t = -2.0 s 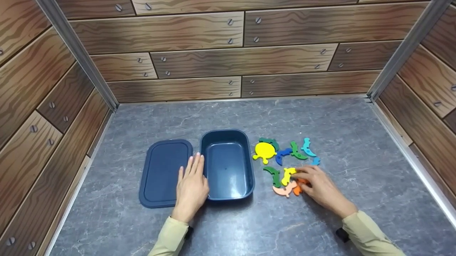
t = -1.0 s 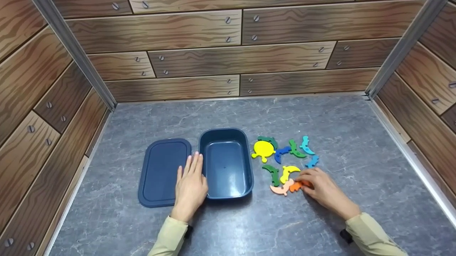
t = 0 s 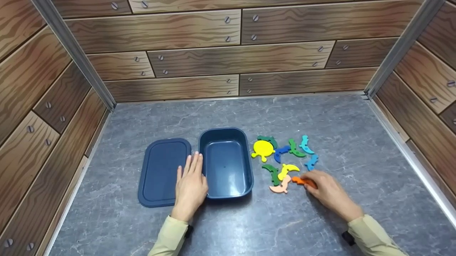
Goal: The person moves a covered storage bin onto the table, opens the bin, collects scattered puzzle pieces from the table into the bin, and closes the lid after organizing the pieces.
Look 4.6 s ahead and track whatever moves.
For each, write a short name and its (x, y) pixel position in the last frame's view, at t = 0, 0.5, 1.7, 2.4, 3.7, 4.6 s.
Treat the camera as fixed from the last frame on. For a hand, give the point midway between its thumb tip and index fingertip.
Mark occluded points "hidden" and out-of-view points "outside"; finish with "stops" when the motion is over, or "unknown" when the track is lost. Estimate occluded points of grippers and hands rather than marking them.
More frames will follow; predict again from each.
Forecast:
orange dinosaur puzzle piece: (304, 181) (305, 179) (296, 167) (290, 160) (271, 154) (253, 150)
right hand: (306, 184) (305, 181) (297, 171) (290, 164) (271, 158) (256, 155)

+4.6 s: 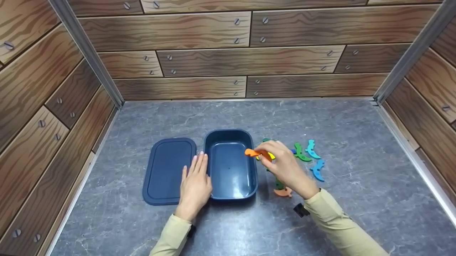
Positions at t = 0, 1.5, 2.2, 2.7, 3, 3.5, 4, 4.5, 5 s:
orange dinosaur puzzle piece: (258, 153) (232, 155) (232, 167) stops
right hand: (261, 158) (237, 159) (245, 156) (265, 150) (277, 150) (294, 149) (299, 152) (300, 154) (300, 156)

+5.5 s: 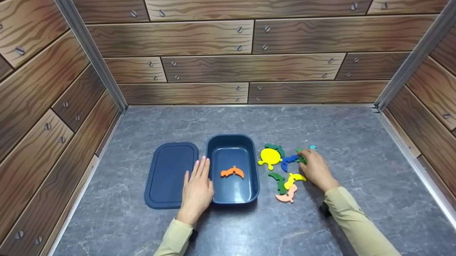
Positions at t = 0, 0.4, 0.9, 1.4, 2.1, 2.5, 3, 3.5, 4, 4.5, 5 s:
green dinosaur puzzle piece: (301, 158) (301, 158) (301, 158) (302, 157) (293, 150) (286, 147) (279, 145) (270, 146) (261, 148) (251, 151) (242, 156)
right hand: (303, 161) (303, 162) (304, 162) (304, 159) (295, 153) (288, 151) (282, 150) (273, 152) (265, 153) (257, 156) (249, 161)

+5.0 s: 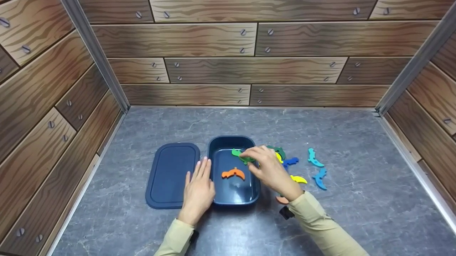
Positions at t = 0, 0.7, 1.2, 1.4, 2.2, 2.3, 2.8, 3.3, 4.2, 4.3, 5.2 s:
green dinosaur puzzle piece: (243, 157) (234, 165) (225, 189) stops
yellow turtle puzzle piece: (278, 157) (278, 157) (278, 157) (278, 157) (278, 157) (278, 157) (278, 157) (278, 157) (270, 157) stops
right hand: (250, 163) (240, 170) (239, 170) (242, 168) (262, 161) (263, 161) (270, 160) stops

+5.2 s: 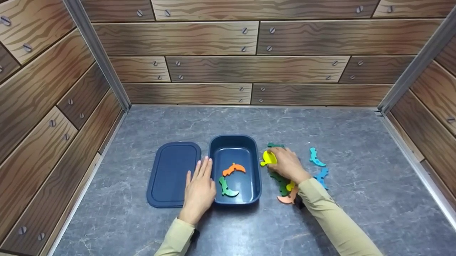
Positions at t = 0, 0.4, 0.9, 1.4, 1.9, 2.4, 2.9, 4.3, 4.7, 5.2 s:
yellow turtle puzzle piece: (270, 158) (271, 158) (273, 157) (277, 155) (274, 153) (269, 152) (262, 150) (241, 154) (238, 157) (236, 161)
right hand: (273, 160) (273, 160) (275, 160) (277, 158) (274, 156) (269, 155) (263, 154) (243, 159) (240, 162) (239, 165)

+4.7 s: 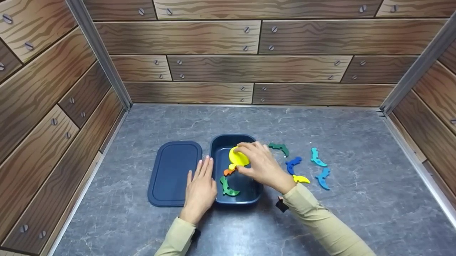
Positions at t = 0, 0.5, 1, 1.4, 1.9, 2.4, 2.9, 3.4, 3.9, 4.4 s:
yellow turtle puzzle piece: (239, 156) (237, 160) (236, 171) stops
right hand: (241, 162) (240, 165) (241, 164) (248, 161) (261, 155) (271, 152) (276, 151) (279, 151) stops

